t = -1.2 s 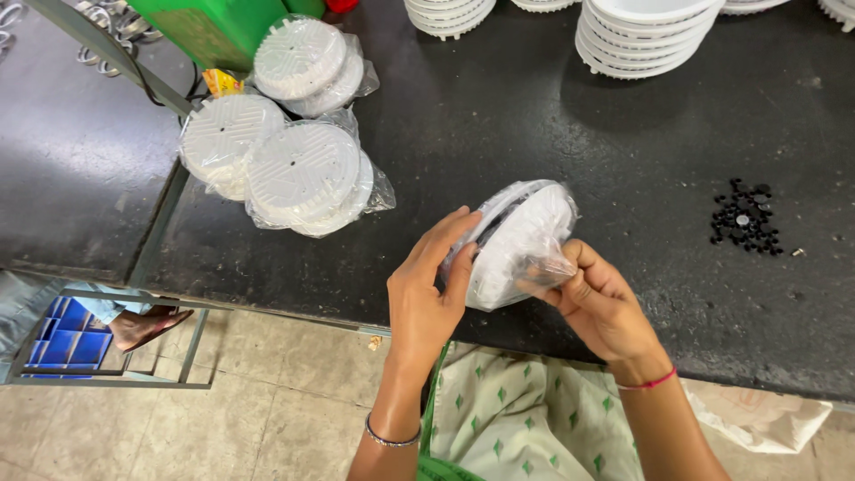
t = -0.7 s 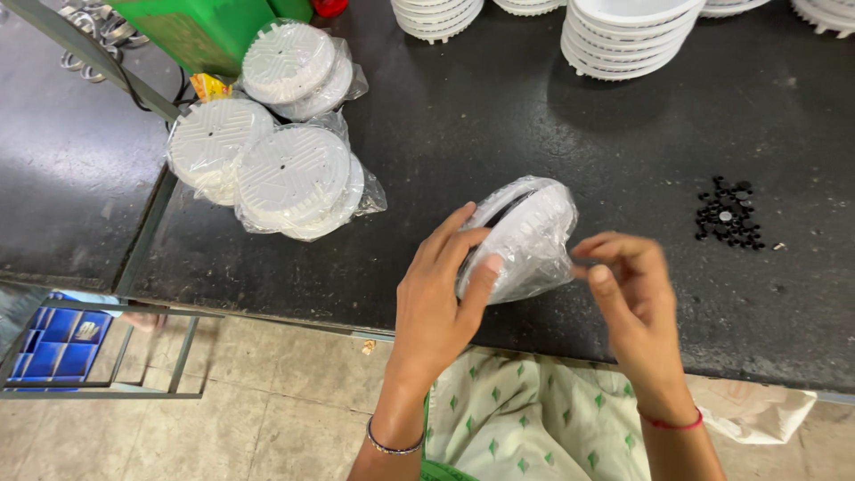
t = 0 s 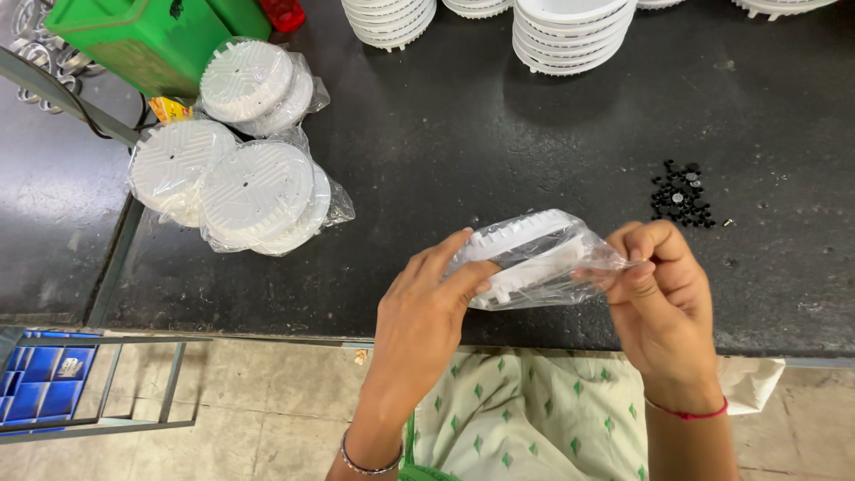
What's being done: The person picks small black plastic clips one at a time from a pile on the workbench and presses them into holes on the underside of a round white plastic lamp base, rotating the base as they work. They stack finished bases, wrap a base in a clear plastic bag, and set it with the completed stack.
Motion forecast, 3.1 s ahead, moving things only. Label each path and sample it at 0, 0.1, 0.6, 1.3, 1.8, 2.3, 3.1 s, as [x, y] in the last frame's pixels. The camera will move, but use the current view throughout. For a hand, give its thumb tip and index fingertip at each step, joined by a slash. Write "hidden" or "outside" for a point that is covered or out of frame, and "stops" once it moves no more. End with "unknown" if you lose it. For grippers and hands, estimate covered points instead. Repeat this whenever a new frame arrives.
pair of round white lamp bases: [521, 257] [522, 259] [530, 266] [554, 283] [553, 282] [558, 257] [581, 231]
clear plastic bag: [541, 261] [541, 263] [553, 275] [585, 286] [574, 285] [406, 255] [512, 309]
left hand: [476, 289]/[489, 268] [480, 281]/[486, 266] [515, 261]/[515, 246] [599, 272]/[602, 259] [482, 258]/[466, 262] [296, 241]/[308, 231] [449, 273]/[447, 279]
right hand: [637, 260]/[631, 263] [637, 259]/[629, 258] [623, 262]/[627, 268] [626, 305]/[628, 278] [631, 310]/[623, 300] [629, 274]/[621, 269] [561, 326]/[562, 299]

